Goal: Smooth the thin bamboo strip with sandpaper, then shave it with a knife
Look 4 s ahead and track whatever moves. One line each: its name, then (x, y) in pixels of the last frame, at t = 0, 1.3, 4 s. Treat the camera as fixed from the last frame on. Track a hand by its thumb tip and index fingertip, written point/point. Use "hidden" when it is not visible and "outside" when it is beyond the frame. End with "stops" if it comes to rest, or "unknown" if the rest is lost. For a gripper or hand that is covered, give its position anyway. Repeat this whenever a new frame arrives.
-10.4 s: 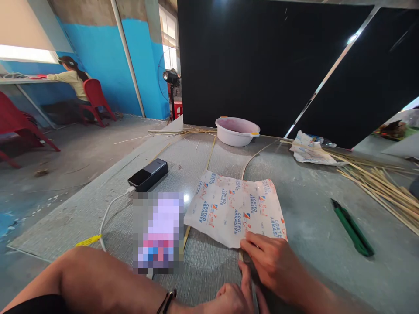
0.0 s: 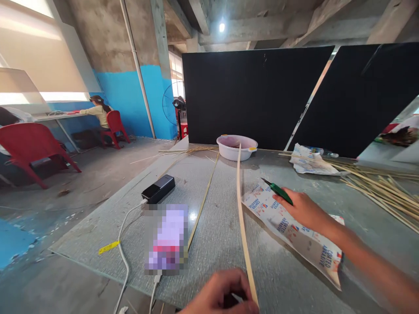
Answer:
thin bamboo strip: (242, 222) (242, 194) (243, 203)
green utility knife: hidden (296, 276) (288, 271)
left hand: outside/(246, 310) (287, 253)/(271, 254) (276, 249)/(274, 260)

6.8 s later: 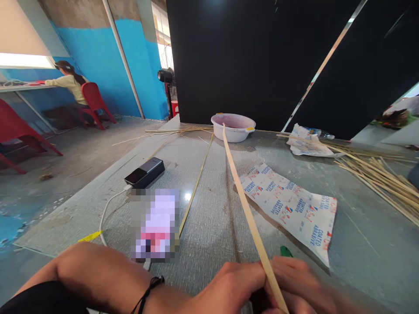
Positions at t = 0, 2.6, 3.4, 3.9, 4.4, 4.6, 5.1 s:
thin bamboo strip: (247, 209) (239, 205) (236, 200) (236, 200) (237, 200) (237, 202) (238, 206)
green utility knife: (285, 255) (304, 283) (294, 292) (293, 292) (292, 291) (293, 295) (293, 304)
left hand: outside (298, 307)/(281, 308) (278, 267)/(266, 283) (281, 270)/(266, 283) (285, 274)/(269, 286) (287, 278)/(269, 289) (293, 298)/(270, 303)
right hand: outside/(270, 313) (299, 284)/(279, 264) outside/(270, 286) (296, 312)/(268, 286) outside/(264, 282) outside/(265, 289) outside/(268, 303)

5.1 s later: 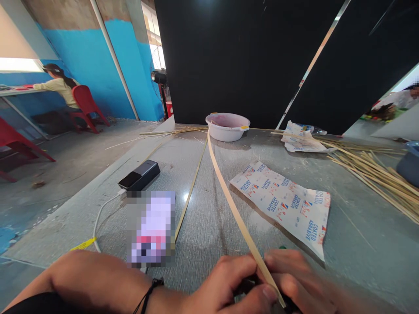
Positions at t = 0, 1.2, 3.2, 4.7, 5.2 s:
thin bamboo strip: (232, 206) (237, 207) (252, 210) (265, 212) (278, 212)
green utility knife: (288, 301) (289, 301) (281, 263) (284, 249) (289, 241)
left hand: (286, 296)/(265, 301) (293, 306)/outside outside outside outside
right hand: outside/(265, 301) outside/(270, 299) (295, 270)/(264, 256) (289, 249)/(278, 252) (293, 238)/(278, 237)

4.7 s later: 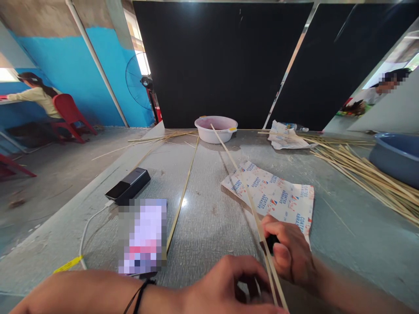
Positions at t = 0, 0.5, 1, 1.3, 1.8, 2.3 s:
thin bamboo strip: (253, 209) (265, 209) (268, 208) (255, 210) (268, 202) (229, 208)
green utility knife: (272, 243) (276, 235) (275, 223) (261, 222) (281, 171) (289, 160)
left hand: outside/(281, 311) (286, 312)/outside (293, 289)/(278, 290) (270, 240)/(256, 251) (269, 248)/(259, 262) (202, 246)/(191, 261)
right hand: (276, 243)/(267, 247) (279, 232)/(267, 233) (279, 222)/(268, 221) (266, 220)/(258, 220) (287, 170)/(277, 168) (294, 160)/(282, 158)

